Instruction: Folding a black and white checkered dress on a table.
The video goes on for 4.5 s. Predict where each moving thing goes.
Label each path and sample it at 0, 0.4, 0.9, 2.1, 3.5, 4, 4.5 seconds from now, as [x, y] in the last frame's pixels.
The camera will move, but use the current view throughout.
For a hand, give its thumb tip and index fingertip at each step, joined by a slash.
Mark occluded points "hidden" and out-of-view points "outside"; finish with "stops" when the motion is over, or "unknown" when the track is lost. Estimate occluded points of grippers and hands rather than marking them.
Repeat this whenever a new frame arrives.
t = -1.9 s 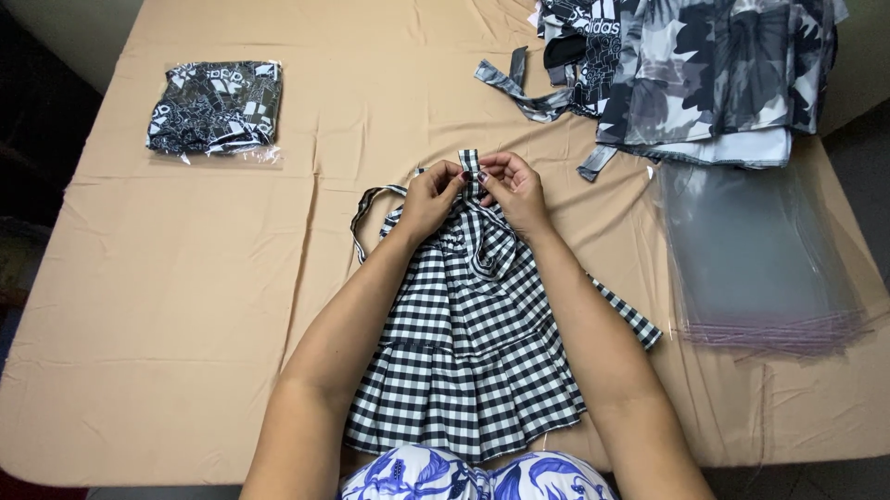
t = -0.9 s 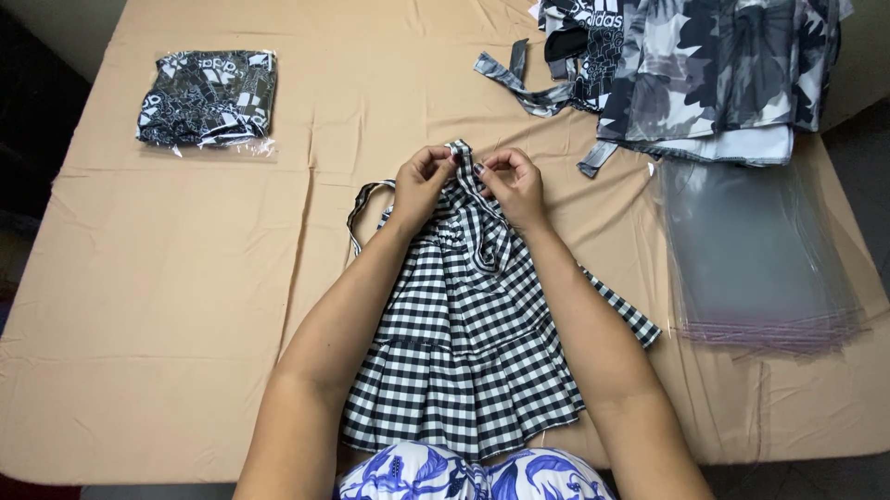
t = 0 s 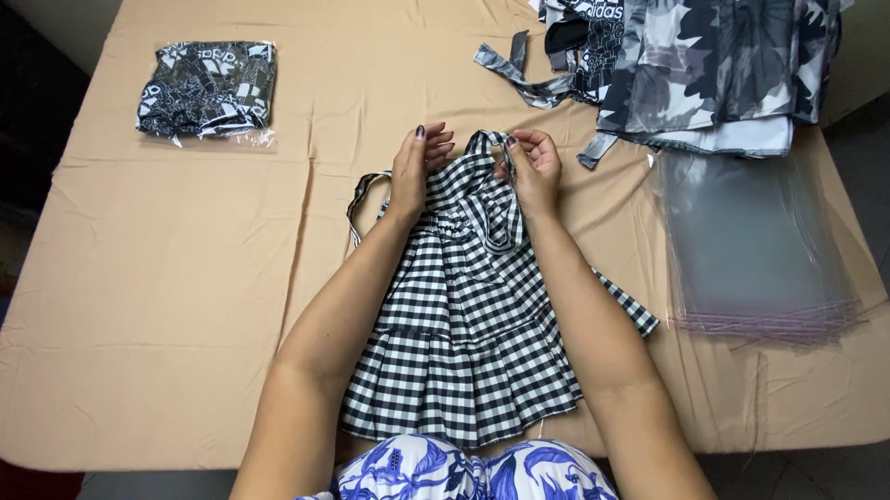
left hand: [418, 131]/[442, 125] [456, 138]/[466, 132] [345, 205]/[335, 191] [448, 166]/[442, 182] [461, 162]/[455, 145] [445, 160]/[436, 133] [455, 187]/[464, 163]
right hand: [509, 139]/[517, 132] [505, 144]/[510, 136] [502, 145]/[506, 139] [452, 185]/[446, 179] [464, 168]/[455, 156] [467, 166]/[459, 149] [458, 172]/[463, 142]

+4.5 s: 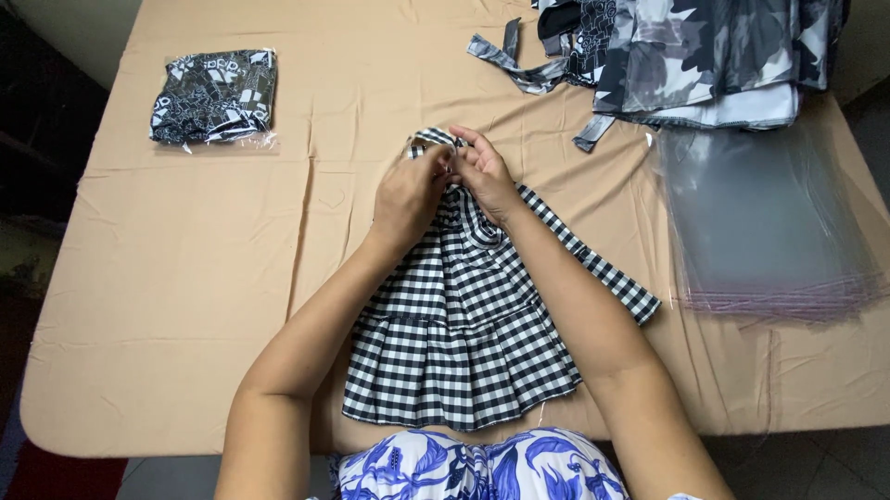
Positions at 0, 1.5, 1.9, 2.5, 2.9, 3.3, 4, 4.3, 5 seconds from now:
left hand: [443, 172]/[448, 146] [415, 156]/[414, 149] [414, 151]/[409, 138] [421, 151]/[407, 133] [421, 154]/[409, 135] [421, 158]/[412, 137] [414, 149]/[415, 141] [411, 142]/[413, 134] [409, 145]/[408, 132]
right hand: [446, 157]/[451, 128] [466, 141]/[447, 143] [459, 145]/[442, 145] [448, 155]/[441, 154] [437, 152]/[442, 136] [431, 154]/[418, 146] [431, 135]/[426, 125] [434, 135]/[424, 126] [435, 144]/[436, 134]

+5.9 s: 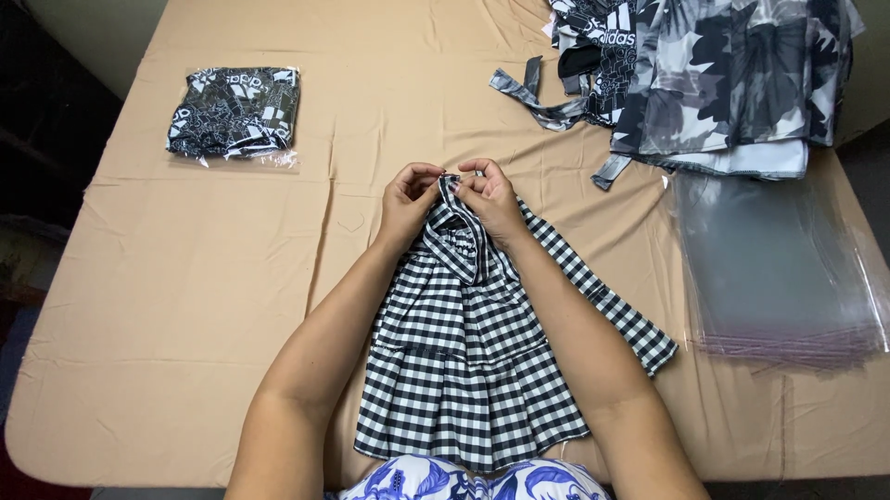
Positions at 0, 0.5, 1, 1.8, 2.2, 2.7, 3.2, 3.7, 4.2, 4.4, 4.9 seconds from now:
left hand: [446, 181]/[442, 167] [449, 183]/[445, 168] [449, 179]/[447, 168] [451, 193]/[452, 174] [461, 194]/[457, 178] [439, 176]/[433, 161] [445, 178]/[442, 163] [448, 179]/[444, 170] [444, 178]/[444, 162] [449, 183]/[446, 158] [447, 186]/[442, 175]
right hand: [452, 186]/[462, 167] [454, 183]/[461, 160] [457, 179]/[456, 166] [477, 167]/[475, 165] [473, 168]/[470, 155] [458, 184]/[461, 163] stops

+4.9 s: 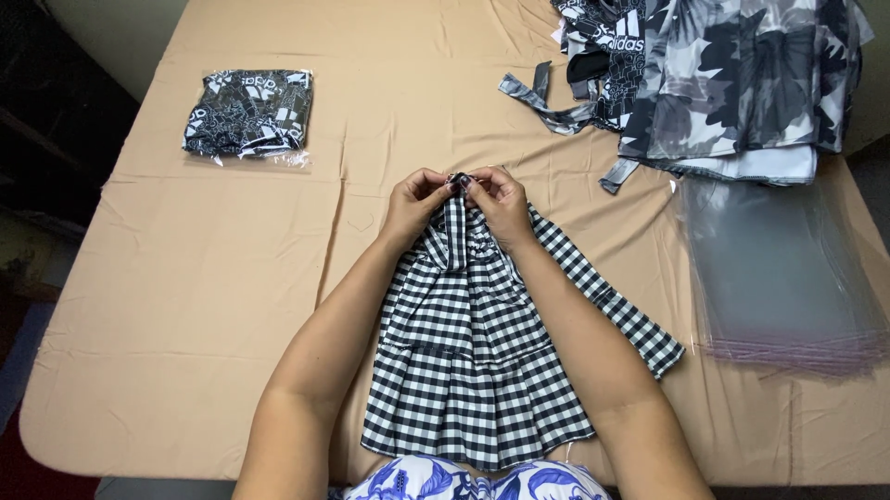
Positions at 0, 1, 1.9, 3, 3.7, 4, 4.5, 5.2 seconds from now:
right hand: [466, 181]/[466, 174] [466, 190]/[468, 192] [462, 190]/[467, 171] [459, 189]/[457, 169] [459, 184]/[459, 170] [454, 194]/[459, 176] [459, 190]/[459, 174] [464, 183]/[457, 172]

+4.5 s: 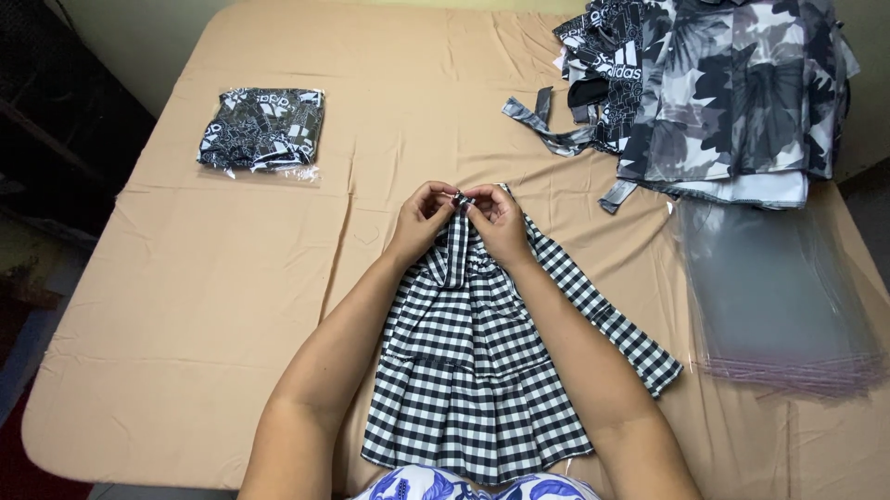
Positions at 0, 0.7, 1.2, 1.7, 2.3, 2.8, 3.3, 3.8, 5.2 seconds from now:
black and white checkered dress: [480, 347] [480, 350] [480, 351] [480, 348] [479, 348] [480, 348] [479, 348] [480, 347] [499, 334]
left hand: [457, 202]/[457, 189] [457, 207]/[458, 193] [463, 210]/[464, 192] [458, 212]/[461, 194] [455, 213]/[462, 192] [453, 215]/[462, 187] [454, 214]/[460, 186] [442, 199]/[435, 168] [425, 197]/[421, 202]
right hand: [463, 206]/[463, 191] [468, 200]/[462, 189] [472, 202]/[471, 194] [473, 200]/[473, 196] [470, 201]/[473, 187] [474, 197]/[476, 184] [476, 196]/[480, 181] [484, 190]/[483, 181] [534, 168]/[531, 167]

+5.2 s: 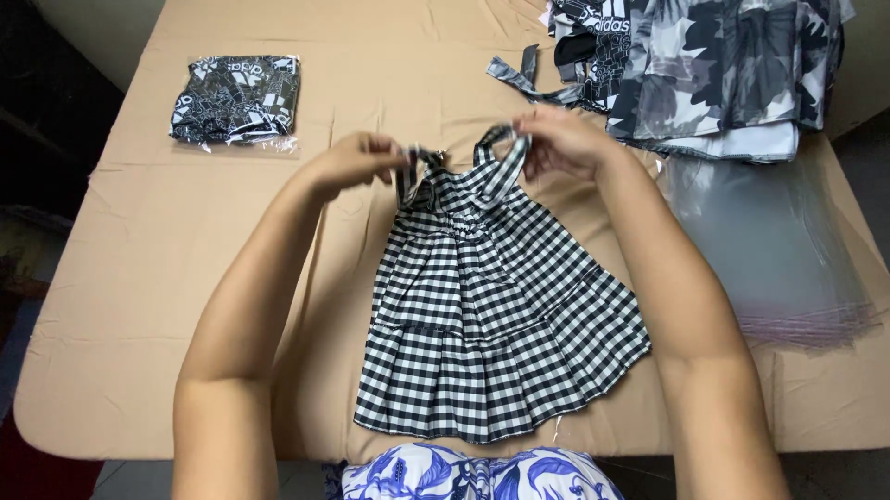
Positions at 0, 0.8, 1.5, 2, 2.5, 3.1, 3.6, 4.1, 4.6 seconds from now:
black and white checkered dress: [487, 299] [483, 297] [495, 262] [509, 242] [514, 121] [480, 170] [485, 188] [497, 246] [495, 246]
left hand: [406, 162]/[402, 167] [411, 226]/[400, 196] [435, 186]/[418, 184] [438, 153]/[447, 140] [391, 108]/[397, 83] [403, 171]/[407, 153] [409, 201]/[412, 186] [378, 242]/[375, 234] [396, 177]/[383, 177]
right hand: [517, 126]/[515, 126] [509, 213]/[535, 198] [499, 151]/[501, 137] [372, 352]/[362, 316] [493, 205]/[516, 177] [497, 233]/[508, 198] [532, 223]/[519, 213] [474, 218]/[469, 189] [465, 181]/[476, 165]

